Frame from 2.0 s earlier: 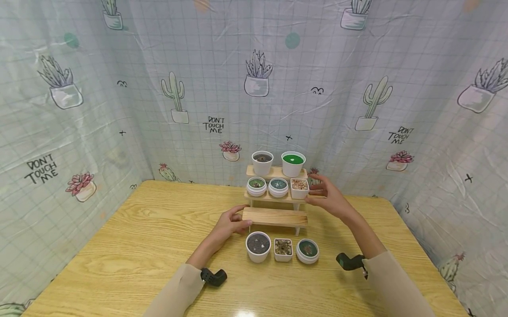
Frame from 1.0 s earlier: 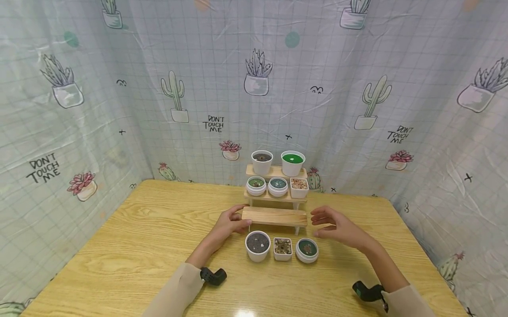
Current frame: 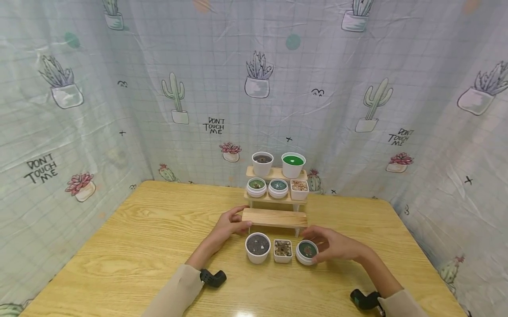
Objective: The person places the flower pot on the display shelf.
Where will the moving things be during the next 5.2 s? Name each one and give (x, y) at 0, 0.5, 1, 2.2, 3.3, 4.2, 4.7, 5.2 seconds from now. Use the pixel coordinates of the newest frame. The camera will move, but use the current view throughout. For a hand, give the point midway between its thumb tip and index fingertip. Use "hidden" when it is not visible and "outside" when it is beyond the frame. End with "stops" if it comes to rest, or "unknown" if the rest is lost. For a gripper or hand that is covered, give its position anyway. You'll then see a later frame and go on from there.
small round white pot with dark green filling: (307, 252) (307, 252) (307, 253) (308, 253) (309, 250) (309, 243) (306, 233) (295, 223)
right hand: (305, 248) (304, 250) (303, 251) (302, 254) (304, 250) (304, 243) (302, 233) (290, 223)

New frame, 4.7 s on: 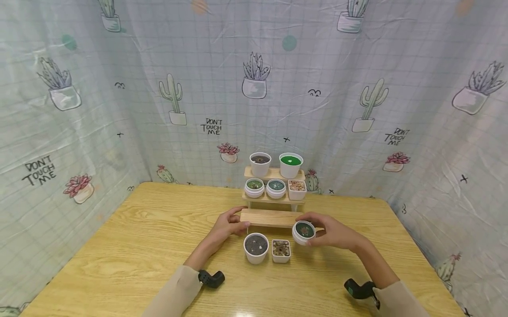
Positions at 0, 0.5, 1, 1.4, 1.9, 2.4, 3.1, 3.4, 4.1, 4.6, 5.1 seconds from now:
small round white pot with dark green filling: (304, 232) (292, 222) (281, 216) (274, 213) (268, 211) (262, 210) (258, 211) (256, 211) stops
right hand: (299, 232) (288, 222) (278, 215) (271, 212) (264, 211) (259, 210) (255, 211) stops

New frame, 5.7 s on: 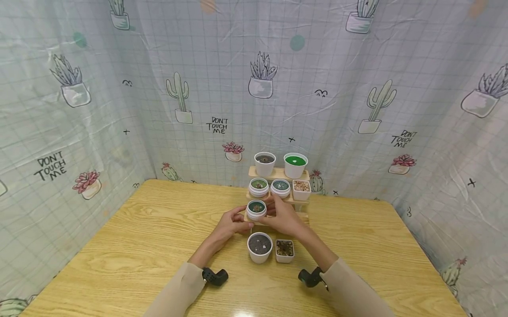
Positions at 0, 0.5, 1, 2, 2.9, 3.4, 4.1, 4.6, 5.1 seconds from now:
right hand: (259, 211) (271, 216) (281, 226) (282, 241) (280, 248) (279, 250) (279, 251) (280, 248) (281, 242)

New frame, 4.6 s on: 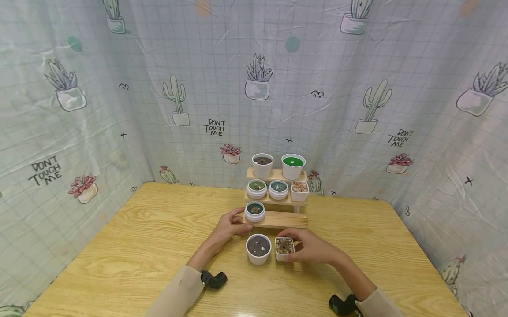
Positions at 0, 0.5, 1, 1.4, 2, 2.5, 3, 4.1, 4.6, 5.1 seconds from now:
square white pot with brown pebbles: (285, 248) (286, 243) (285, 233) (285, 225) (280, 217) (279, 213) stops
right hand: (279, 250) (280, 244) (279, 233) (279, 226) (274, 217) (273, 212) stops

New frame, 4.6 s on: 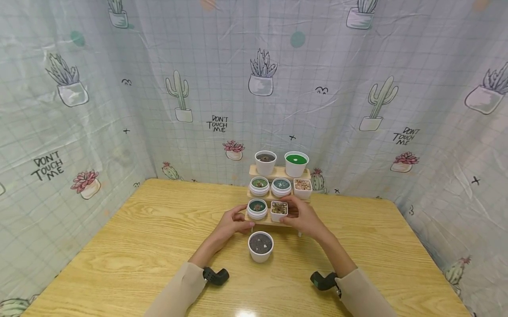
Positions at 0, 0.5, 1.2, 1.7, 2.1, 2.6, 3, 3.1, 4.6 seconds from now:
right hand: (279, 211) (278, 210) (278, 209) (283, 211) (288, 218) (284, 235) (277, 238) (275, 237) (260, 245)

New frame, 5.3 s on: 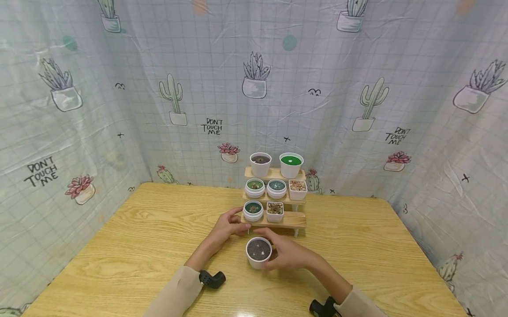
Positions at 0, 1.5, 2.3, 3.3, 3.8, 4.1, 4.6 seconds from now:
tall round white pot with gray filling: (259, 252) (263, 243) (275, 233) (298, 217) (300, 214) stops
right hand: (255, 249) (258, 243) (271, 232) (294, 215) (299, 212) stops

